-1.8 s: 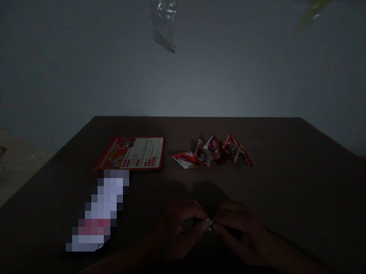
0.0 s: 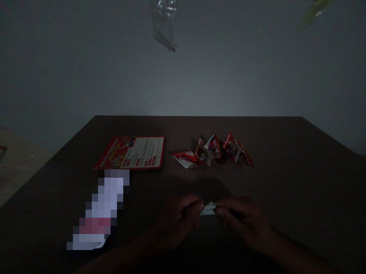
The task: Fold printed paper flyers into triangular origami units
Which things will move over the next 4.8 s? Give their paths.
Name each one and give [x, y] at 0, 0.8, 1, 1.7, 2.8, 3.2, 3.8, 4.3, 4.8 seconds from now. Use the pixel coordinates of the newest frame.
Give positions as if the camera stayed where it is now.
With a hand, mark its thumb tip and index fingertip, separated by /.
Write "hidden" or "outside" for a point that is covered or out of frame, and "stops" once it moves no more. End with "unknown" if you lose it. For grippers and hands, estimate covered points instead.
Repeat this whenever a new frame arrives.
folded red and white paper flyer: [209, 209] [210, 216] [210, 212] [210, 209] [211, 220] [211, 231] [216, 222] [214, 216] [209, 207]
left hand: [201, 204]/[201, 222] [205, 211]/[205, 215] [204, 206]/[201, 221] [205, 213]/[199, 217] [205, 210]/[200, 221] [211, 221]/[206, 229] [207, 215]/[205, 221] [205, 218]/[213, 213] [204, 209]/[205, 210]
right hand: [215, 211]/[213, 219] [216, 214]/[208, 213] [215, 216]/[209, 205] [213, 225]/[211, 197] [214, 216]/[216, 227] [213, 221]/[216, 230] [216, 209]/[218, 220] [217, 208]/[208, 211] [216, 211]/[209, 210]

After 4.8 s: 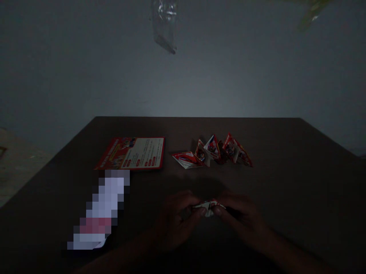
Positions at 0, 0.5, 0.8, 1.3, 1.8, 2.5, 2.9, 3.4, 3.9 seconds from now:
folded red and white paper flyer: [208, 208] [208, 229] [210, 227] [211, 227] [212, 238] [215, 226] [211, 209] [208, 195] [209, 200]
left hand: [203, 210]/[204, 211] [207, 218]/[208, 224] [206, 217]/[207, 225] [207, 217]/[207, 227] [210, 225]/[206, 234] [203, 212]/[203, 221] [192, 197]/[195, 203] [182, 188]/[186, 191] [187, 191]/[189, 196]
right hand: [215, 211]/[208, 210] [210, 223]/[211, 231] [212, 218]/[216, 232] [213, 217]/[216, 233] [211, 228]/[213, 234] [218, 207]/[215, 218] [224, 196]/[221, 200] [230, 191]/[227, 193] [228, 191]/[227, 193]

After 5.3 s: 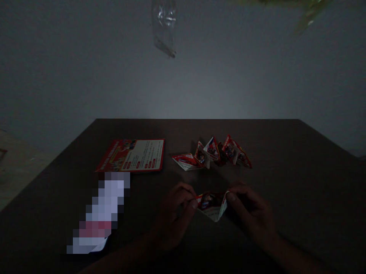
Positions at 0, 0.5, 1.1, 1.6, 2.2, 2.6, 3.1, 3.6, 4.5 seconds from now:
folded red and white paper flyer: [212, 205] [211, 206] [211, 209] [210, 211] [211, 211] [210, 214] [213, 208] [216, 203] [217, 204]
left hand: [195, 201]/[197, 208] [186, 194]/[190, 203] [200, 223]/[201, 190] [204, 223]/[206, 193] [202, 215]/[206, 193] [205, 220]/[202, 212] [207, 227]/[193, 220] [206, 216]/[192, 221] [202, 213]/[192, 223]
right hand: [229, 196]/[227, 198] [228, 196]/[227, 199] [224, 198]/[222, 201] [221, 201]/[219, 205] [221, 199]/[219, 202] [222, 200]/[220, 205] [231, 194]/[229, 195] [235, 193]/[232, 193] [218, 202]/[215, 206]

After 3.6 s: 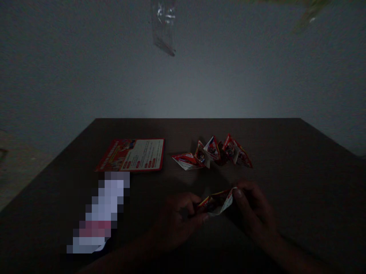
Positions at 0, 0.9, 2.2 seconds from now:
left hand: [206, 216]/[193, 221] [202, 213]/[192, 223] [208, 222]/[206, 221]
right hand: [235, 193]/[233, 192] [218, 202]/[215, 206] [214, 213]/[212, 217]

